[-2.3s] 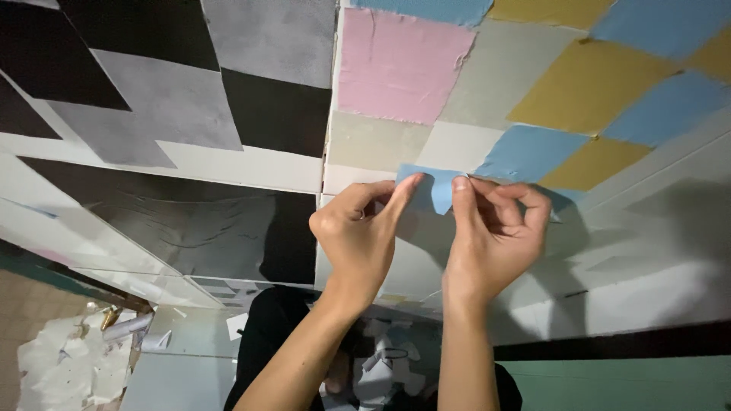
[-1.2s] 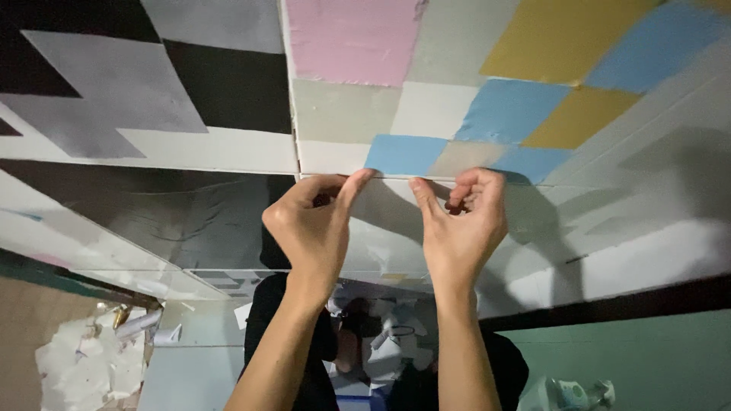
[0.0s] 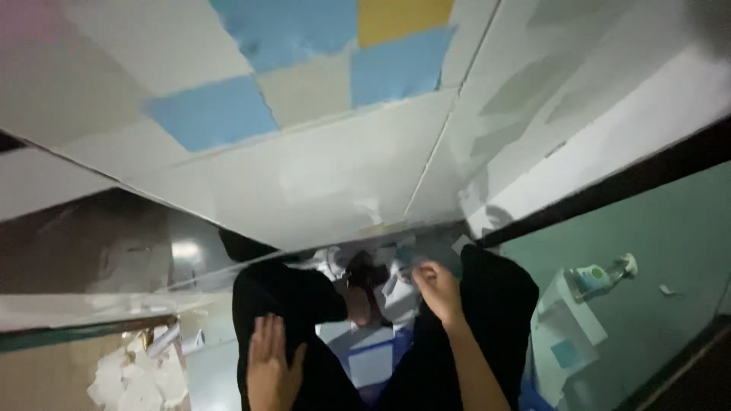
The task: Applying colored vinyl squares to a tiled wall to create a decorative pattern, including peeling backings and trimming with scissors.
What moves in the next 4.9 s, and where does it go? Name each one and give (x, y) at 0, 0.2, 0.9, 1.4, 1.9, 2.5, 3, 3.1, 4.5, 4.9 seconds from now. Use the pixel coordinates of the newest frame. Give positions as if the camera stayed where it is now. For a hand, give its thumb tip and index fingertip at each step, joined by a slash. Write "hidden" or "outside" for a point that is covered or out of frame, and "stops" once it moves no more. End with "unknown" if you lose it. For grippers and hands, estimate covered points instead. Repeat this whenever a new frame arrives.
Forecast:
pink vinyl square: hidden hidden hidden hidden hidden (349, 247) (317, 285) (311, 276) (165, 66) (168, 66)
left hand: (302, 344)/(276, 316) (335, 330)/(322, 304) (269, 295)/(224, 285) (260, 283)/(220, 281) (269, 272)/(227, 270) (266, 273)/(226, 269) (273, 289)/(296, 280) (280, 272)/(287, 265) outside outside
right hand: (416, 277)/(420, 272) (416, 269)/(419, 268) (367, 269)/(369, 261) (348, 259)/(351, 243) (360, 244)/(365, 243) (346, 253)/(347, 263) (324, 291)/(343, 304) (322, 279)/(333, 286) outside/(249, 24) outside/(239, 22)

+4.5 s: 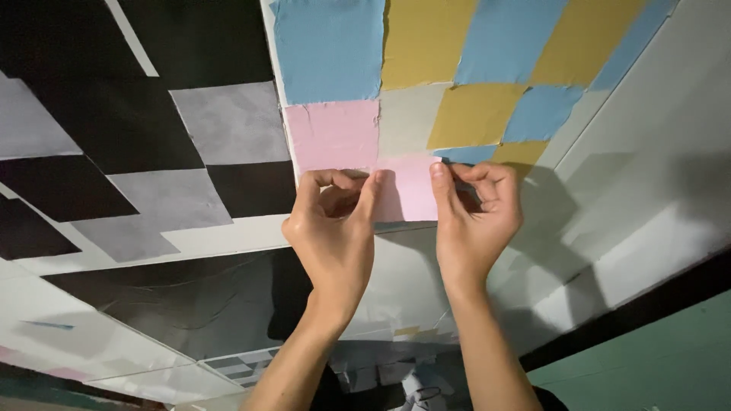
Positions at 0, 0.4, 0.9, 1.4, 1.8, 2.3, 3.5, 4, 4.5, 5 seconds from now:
pink vinyl square: (407, 188) (406, 188) (404, 190) (402, 181) (403, 179) (404, 177) (376, 168) stops
left hand: (381, 170)/(353, 188) (382, 165)/(355, 190) (377, 163)/(351, 192) (375, 174)/(346, 203) (371, 191)/(345, 212) (372, 191)/(344, 209) (365, 346)/(350, 313) (323, 350)/(289, 364) stops
right hand: (438, 163)/(465, 181) (436, 158)/(462, 180) (429, 156)/(454, 181) (419, 187)/(451, 202) (426, 211)/(444, 204) (420, 200)/(444, 199) (452, 217)/(463, 216) (423, 363)/(432, 359) (415, 339)/(419, 351) (418, 343)/(428, 336)

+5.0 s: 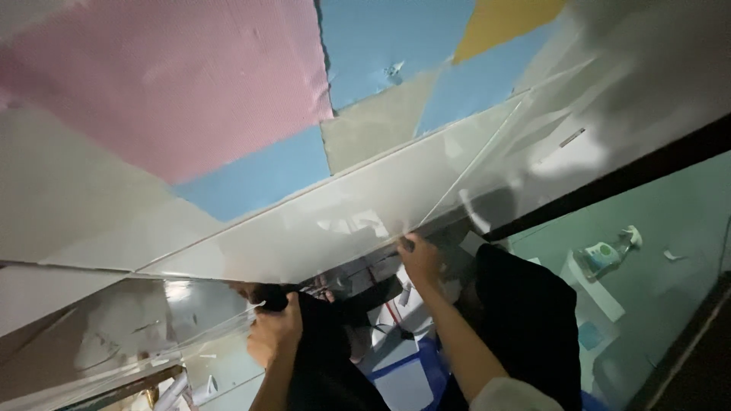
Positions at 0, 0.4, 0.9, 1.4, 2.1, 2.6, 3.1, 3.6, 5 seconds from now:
right hand: (399, 248)/(408, 237) (393, 246)/(403, 236) (392, 244)/(398, 242) (397, 248)/(408, 241) (399, 239)/(410, 240) (396, 239)/(405, 244) (395, 251)/(408, 229) (397, 244)/(405, 237) (412, 242)/(396, 246)

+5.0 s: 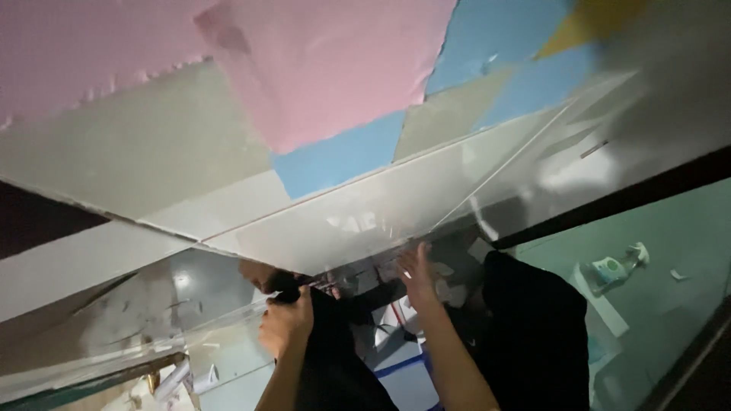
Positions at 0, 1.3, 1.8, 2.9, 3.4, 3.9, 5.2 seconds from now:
yellow vinyl square: hidden hidden (389, 253) (331, 348) (248, 404) (242, 374) (171, 300)
left hand: (304, 288)/(281, 310) (302, 289)/(278, 311) (298, 292)/(272, 310) (314, 398)/(307, 376) (266, 396)/(233, 375) (171, 398)/(140, 356) (55, 326)/(71, 335)
right hand: (422, 246)/(406, 250) (402, 265)/(397, 267) (396, 263)/(395, 265) (354, 333)/(329, 338) (360, 347)/(361, 296) (312, 322)/(344, 304) (224, 244)/(240, 234)

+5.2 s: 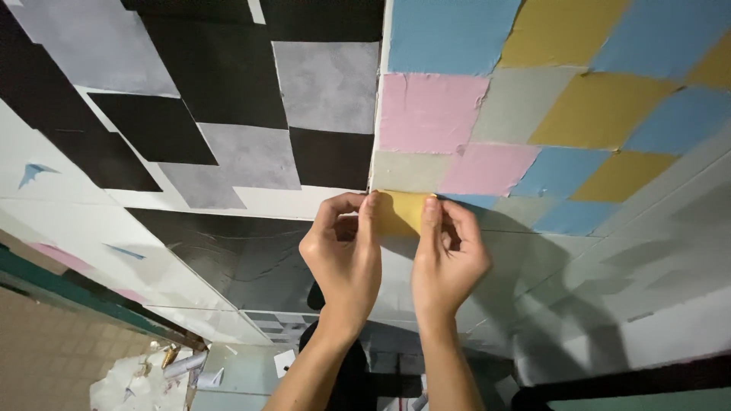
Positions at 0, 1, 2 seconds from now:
yellow vinyl square: (401, 213) (403, 214) (402, 195)
left hand: (374, 195)/(372, 203) (389, 194)/(367, 200) (380, 242)/(371, 219)
right hand: (430, 202)/(432, 204) (427, 198)/(438, 222) (432, 217)/(449, 232)

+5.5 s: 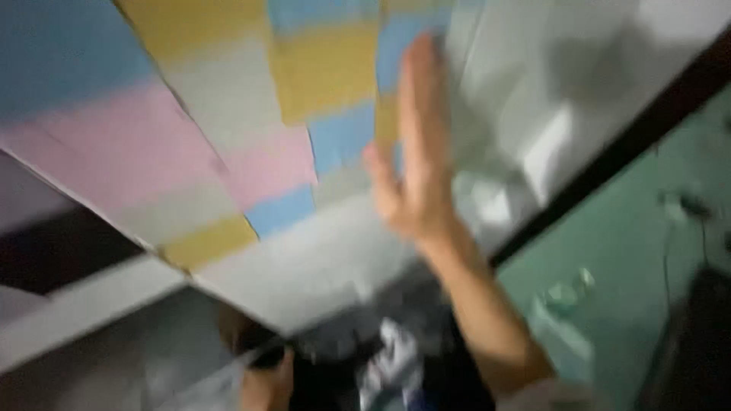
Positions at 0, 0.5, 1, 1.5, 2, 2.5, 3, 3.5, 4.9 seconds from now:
right hand: (372, 146)/(417, 75) (421, 322)/(433, 312) (375, 306)/(378, 315) (377, 295)/(380, 299) stops

